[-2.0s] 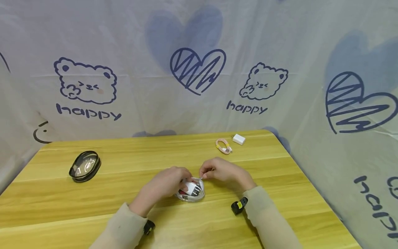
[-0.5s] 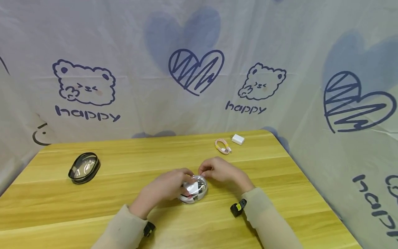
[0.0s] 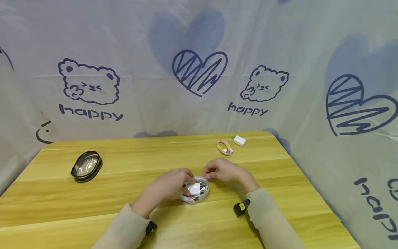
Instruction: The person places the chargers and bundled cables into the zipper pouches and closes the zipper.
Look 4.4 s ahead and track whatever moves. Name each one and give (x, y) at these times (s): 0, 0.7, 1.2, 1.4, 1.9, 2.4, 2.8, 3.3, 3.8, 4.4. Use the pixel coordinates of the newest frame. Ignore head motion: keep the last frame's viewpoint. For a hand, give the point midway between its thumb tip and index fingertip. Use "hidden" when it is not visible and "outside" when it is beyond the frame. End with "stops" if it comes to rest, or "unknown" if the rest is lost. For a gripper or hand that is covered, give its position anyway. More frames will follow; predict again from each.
right hand: (204, 175) (200, 172) (201, 172) (202, 173) (202, 174) (208, 174) (214, 176) (205, 179) stops

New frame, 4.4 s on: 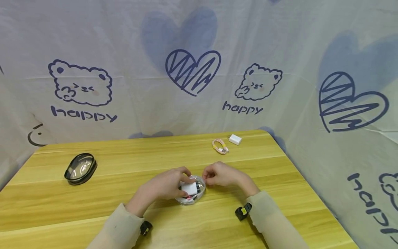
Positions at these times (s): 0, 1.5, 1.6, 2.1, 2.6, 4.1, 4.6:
clear zipper pouch with white trim: (190, 190) (191, 192) (191, 192) (191, 193) (193, 193) (191, 192) (182, 179)
left hand: (190, 185) (195, 187) (194, 187) (194, 185) (196, 188) (188, 187) (179, 175)
right hand: (203, 179) (204, 178) (206, 179) (203, 176) (203, 176) (196, 185) (186, 171)

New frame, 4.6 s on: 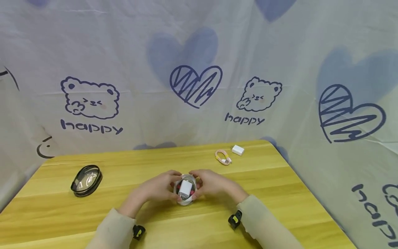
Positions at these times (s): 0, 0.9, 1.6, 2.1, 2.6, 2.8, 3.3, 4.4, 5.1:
clear zipper pouch with white trim: (185, 190) (172, 161) stops
clear zipper pouch with black trim: (86, 181) (86, 181) (86, 181) (86, 181) (86, 181) (86, 181) (88, 181) (110, 188) (145, 187)
left hand: (182, 185) (167, 160) (160, 154) (121, 150) (88, 158) (85, 165) (90, 172) (108, 186) (143, 185)
right hand: (189, 181) (177, 157) (177, 153) (162, 148) (134, 157) (125, 163) (112, 174) (121, 183) (153, 183)

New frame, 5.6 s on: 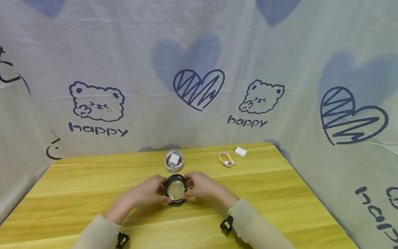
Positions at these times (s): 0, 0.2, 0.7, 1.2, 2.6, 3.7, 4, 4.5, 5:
clear zipper pouch with black trim: (176, 190) (184, 192) (188, 195) (189, 196) (186, 194) stops
coiled pink cable: (226, 159) (226, 159) (226, 159) (226, 159) (226, 159) (225, 159) (223, 162) (221, 165) (220, 165)
left hand: (171, 188) (178, 189) (183, 192) (191, 190) (189, 184) stops
right hand: (182, 185) (190, 187) (195, 189) (195, 189) (199, 178) (221, 158) (221, 159) (217, 162) (216, 163)

